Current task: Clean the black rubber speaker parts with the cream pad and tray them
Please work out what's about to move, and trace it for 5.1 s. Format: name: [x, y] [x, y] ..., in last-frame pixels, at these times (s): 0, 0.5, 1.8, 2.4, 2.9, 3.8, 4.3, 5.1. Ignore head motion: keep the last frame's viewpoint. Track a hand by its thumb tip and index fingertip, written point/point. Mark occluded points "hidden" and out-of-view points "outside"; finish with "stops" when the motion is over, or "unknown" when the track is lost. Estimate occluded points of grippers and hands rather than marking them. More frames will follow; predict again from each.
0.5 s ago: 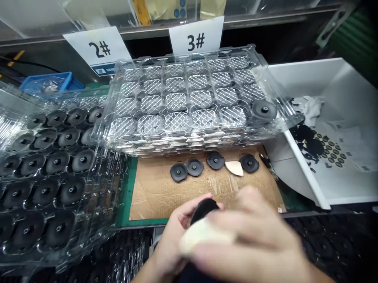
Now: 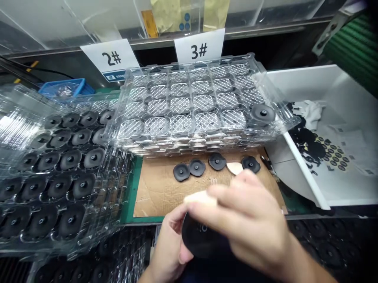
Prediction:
black rubber speaker part: hidden hidden [180, 206] [179, 202] [172, 193] [176, 192] [176, 198] [178, 196]
cream wedge pad: [200, 199] [184, 187] [173, 217] [181, 222] [212, 186] [208, 186] [190, 196] [187, 204]
right hand: [195, 236]/[181, 228] [198, 197]/[184, 196] [191, 222]/[173, 211] [201, 223]/[183, 213] [211, 185]/[203, 181] [208, 189]/[201, 182] [195, 208]/[183, 202] [202, 203]/[190, 195]

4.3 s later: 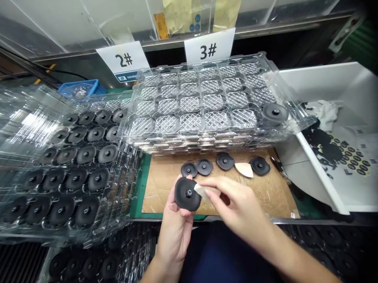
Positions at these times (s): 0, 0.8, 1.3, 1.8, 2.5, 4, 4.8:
black rubber speaker part: [188, 194] [189, 192] [184, 192] [183, 191] [175, 194] [188, 198] [199, 213]
cream wedge pad: [202, 193] [200, 200] [217, 206] [216, 203] [195, 226] hidden [221, 211]
left hand: [186, 206]/[180, 178] [187, 203]/[182, 176] [181, 204]/[173, 174] [176, 194]/[176, 175] [177, 206]/[165, 172] [198, 209]/[188, 181] [178, 221]/[198, 189]
right hand: [207, 204]/[196, 198] [215, 200]/[202, 191] [216, 207]/[205, 202] [216, 194]/[210, 194] [203, 223]/[189, 219] [202, 220]/[184, 205] [227, 205]/[219, 199]

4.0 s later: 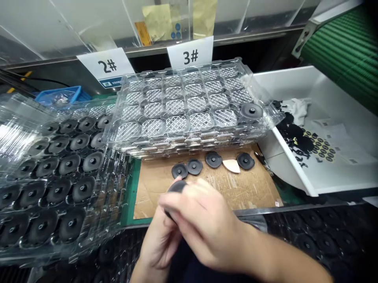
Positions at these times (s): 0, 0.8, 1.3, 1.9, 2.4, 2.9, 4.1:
black rubber speaker part: [176, 197] [185, 208] [197, 219] [181, 228] [180, 254] [213, 217] [228, 207]
cream wedge pad: hidden [214, 208] [211, 200] [208, 189] [206, 195] [208, 191] [208, 191]
left hand: [185, 206]/[177, 180] [164, 218]/[184, 187] [187, 224]/[199, 200] [168, 251]/[177, 197] [150, 259]/[181, 215] [216, 236]/[184, 194] [245, 228]/[211, 170]
right hand: [186, 214]/[169, 202] [216, 200]/[209, 195] [202, 210]/[184, 209] [210, 192]/[198, 191] [219, 200]/[209, 199] [235, 215]/[226, 197] [243, 216]/[240, 208]

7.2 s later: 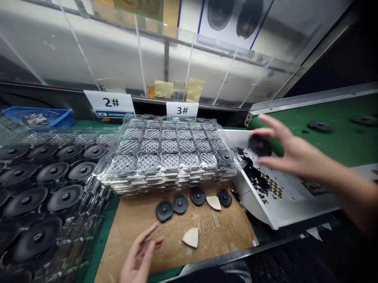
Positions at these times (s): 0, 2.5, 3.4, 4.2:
cream wedge pad: [191, 237] [154, 274] [176, 259] [175, 253]
black rubber speaker part: [260, 145] [180, 245] [169, 239] [173, 235]
left hand: [161, 242]/[161, 228] [178, 253]/[181, 232] [167, 244]/[164, 220] [170, 244]/[164, 220]
right hand: [258, 163]/[262, 125] [184, 244]/[166, 243] [178, 242]/[165, 243] [195, 245]/[181, 241]

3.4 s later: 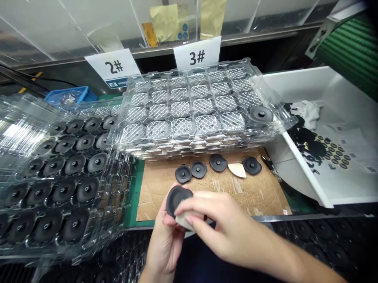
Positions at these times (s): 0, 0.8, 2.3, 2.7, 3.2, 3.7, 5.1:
cream wedge pad: [186, 221] [185, 216] [182, 215] [207, 203] [187, 208] hidden [193, 209]
black rubber speaker part: [179, 202] [181, 201] [195, 225] [185, 227] [192, 223] [196, 227] [198, 227]
left hand: [175, 208]/[175, 184] [175, 211]/[173, 186] [183, 236]/[195, 202] [168, 235]/[185, 200] [176, 226]/[192, 200] [183, 222]/[195, 201] [186, 231]/[200, 203]
right hand: [183, 212]/[169, 210] [202, 218]/[187, 211] [203, 216]/[182, 221] [211, 200]/[204, 196] [198, 213]/[181, 210] [201, 217]/[178, 220] [208, 219]/[189, 226]

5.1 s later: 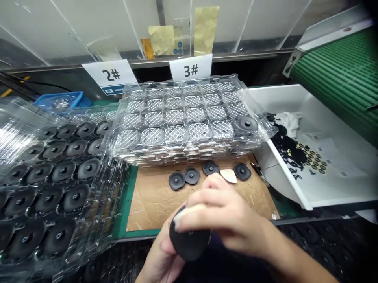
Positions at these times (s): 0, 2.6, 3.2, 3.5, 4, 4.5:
cream wedge pad: [186, 215] hidden [205, 204] [205, 204] [205, 204] hidden
black rubber speaker part: [190, 233] outside hidden hidden hidden hidden
black rubber speaker part: [177, 181] [177, 181] [177, 181] [177, 181] [177, 181] [190, 204]
left hand: [178, 236]/[193, 209] outside unknown
right hand: [199, 222]/[181, 231] [157, 241]/[159, 230] [162, 239]/[153, 238] [182, 230]/[171, 218] [237, 213]/[226, 200] [194, 203]/[188, 202]

